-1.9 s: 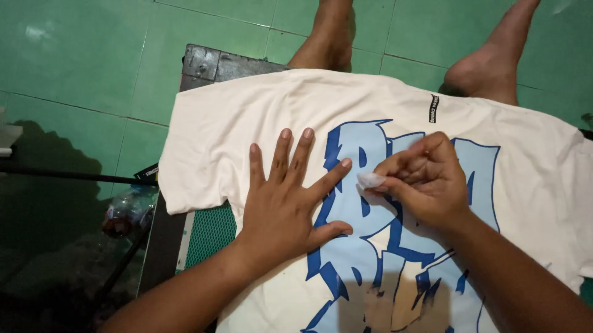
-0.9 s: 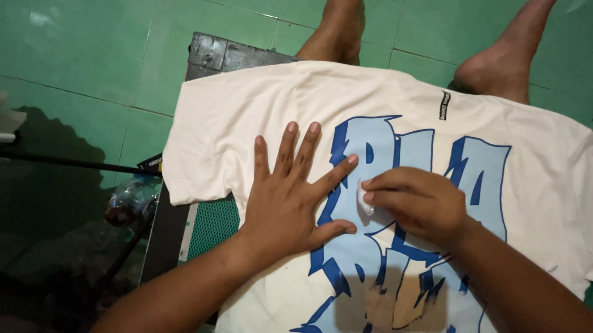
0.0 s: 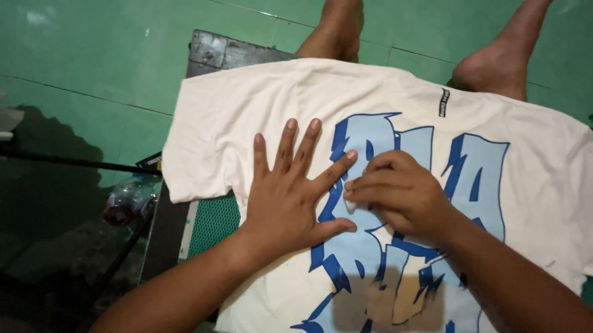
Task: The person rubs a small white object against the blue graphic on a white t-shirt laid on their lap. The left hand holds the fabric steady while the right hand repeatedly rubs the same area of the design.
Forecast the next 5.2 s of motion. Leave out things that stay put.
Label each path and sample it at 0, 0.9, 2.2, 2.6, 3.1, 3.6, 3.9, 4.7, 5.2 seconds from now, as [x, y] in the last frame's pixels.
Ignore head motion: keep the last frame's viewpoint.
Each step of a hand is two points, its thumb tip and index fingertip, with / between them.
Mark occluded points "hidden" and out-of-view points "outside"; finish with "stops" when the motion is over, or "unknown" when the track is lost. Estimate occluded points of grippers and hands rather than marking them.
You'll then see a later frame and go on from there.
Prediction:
left hand: [359, 226]/[355, 150] [352, 220]/[354, 160] [355, 237]/[352, 158] [354, 236]/[351, 159] [342, 208]/[338, 183] [341, 211]/[340, 181] stops
right hand: [356, 200]/[349, 196] [350, 206]/[347, 196] [357, 220]/[353, 197] [370, 197]/[364, 188] [358, 206]/[356, 192] [348, 206]/[352, 197] [350, 209]/[349, 198] [349, 204]/[344, 199] [356, 203]/[351, 193]

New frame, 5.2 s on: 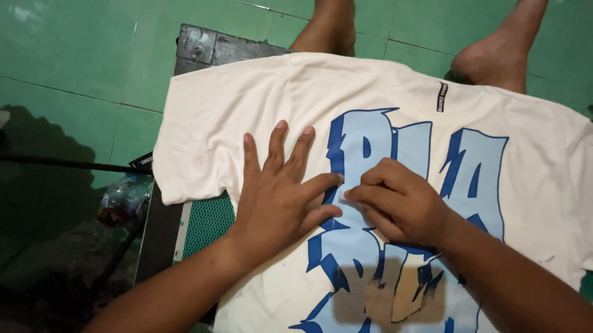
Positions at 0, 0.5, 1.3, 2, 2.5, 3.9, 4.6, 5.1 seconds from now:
left hand: [340, 213]/[335, 180] [341, 212]/[334, 181] [339, 214]/[335, 179] [340, 212]/[335, 179] [338, 212]/[335, 179] [347, 215]/[350, 156] [348, 219]/[352, 155] [350, 221]/[350, 157]
right hand: [353, 202]/[348, 192] [358, 198]/[349, 192] [358, 200]/[349, 191] [348, 202]/[347, 196] [344, 204]/[344, 195] [342, 210]/[344, 200] [338, 208]/[340, 194] [336, 206]/[340, 196]

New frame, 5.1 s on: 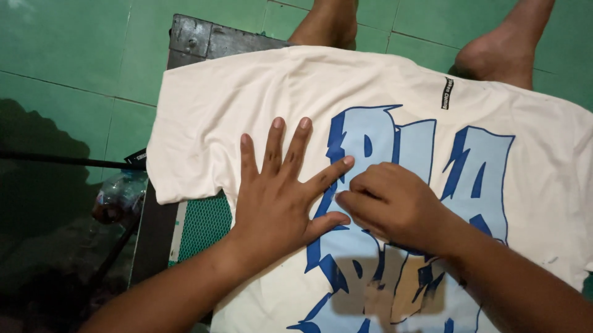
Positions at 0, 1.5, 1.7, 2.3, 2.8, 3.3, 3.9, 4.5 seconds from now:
small white wad: hidden [361, 182] [346, 184] [367, 169] [341, 169] [322, 220] [348, 208] [340, 215]
left hand: [350, 222]/[352, 156] [348, 234]/[338, 146] [336, 242]/[334, 146] [342, 256]/[358, 180] [326, 233]/[336, 171] [339, 249]/[333, 177] [345, 257]/[340, 176] [344, 258]/[340, 175]
right hand: [336, 207]/[341, 197] [370, 183]/[360, 177] [362, 190]/[351, 179] [380, 170]/[371, 163] [347, 170]/[340, 162] [332, 230]/[326, 220] [360, 210]/[351, 201] [349, 216]/[344, 211]

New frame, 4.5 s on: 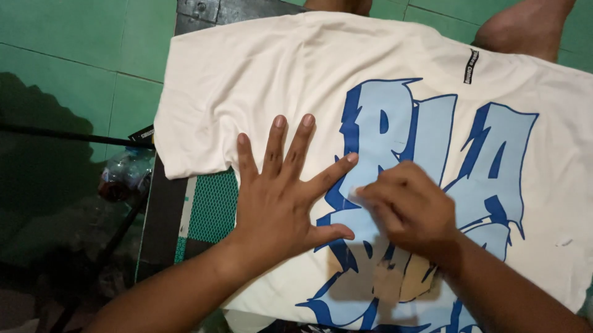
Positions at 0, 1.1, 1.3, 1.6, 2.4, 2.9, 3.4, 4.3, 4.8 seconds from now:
small white wad: [354, 193] [357, 188] [338, 203] [363, 180] [384, 171] [379, 166] [372, 186] [344, 203] [340, 204]
right hand: [364, 195]/[359, 190] [369, 194]/[362, 188] [338, 214]/[339, 202] [373, 184]/[366, 175] [394, 174]/[385, 165] [396, 178]/[397, 149] [378, 198]/[383, 178] [340, 220]/[342, 209] [333, 213]/[341, 210]

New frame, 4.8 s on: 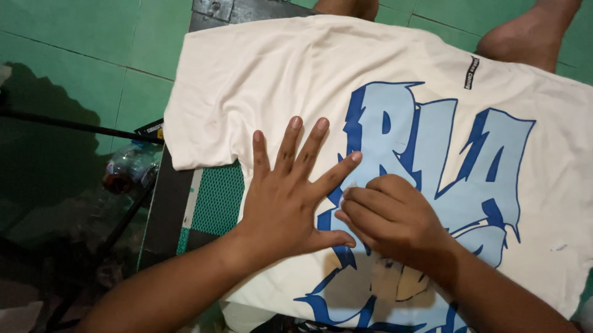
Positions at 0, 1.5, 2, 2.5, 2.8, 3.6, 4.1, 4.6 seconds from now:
small white wad: [342, 201] hidden [347, 204] [343, 203] [353, 198] [348, 200] [343, 199] [354, 189]
right hand: [334, 209]/[343, 206] [349, 201]/[348, 204] [348, 214]/[350, 201] [343, 208]/[345, 200] [395, 174]/[378, 163] [354, 206]/[353, 197] [344, 213]/[348, 196] [370, 187]/[362, 183]

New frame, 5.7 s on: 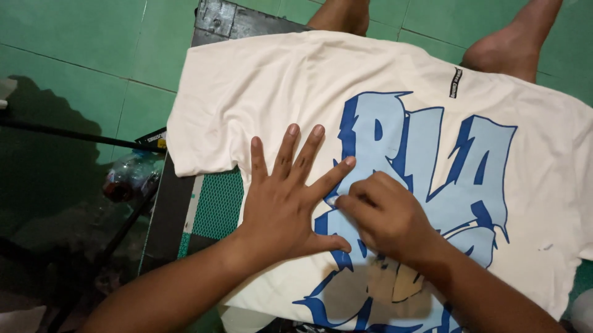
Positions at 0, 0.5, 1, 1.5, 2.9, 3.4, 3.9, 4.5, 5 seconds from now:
small white wad: hidden [358, 194] [347, 202] [336, 202] [339, 197] [351, 199] [338, 198] [354, 185] [352, 192]
left hand: [348, 247]/[353, 157] [348, 233]/[341, 163] [360, 242]/[337, 180] [362, 244]/[326, 173] [363, 246]/[327, 173] [360, 227]/[339, 169] [363, 230]/[337, 165] stops
right hand: [337, 204]/[338, 198] [371, 201]/[365, 195] [364, 209]/[356, 203] [345, 223]/[340, 202] [341, 212]/[342, 198] [363, 204]/[356, 194] [339, 210]/[343, 195] [367, 191]/[360, 183] [361, 196]/[352, 193]

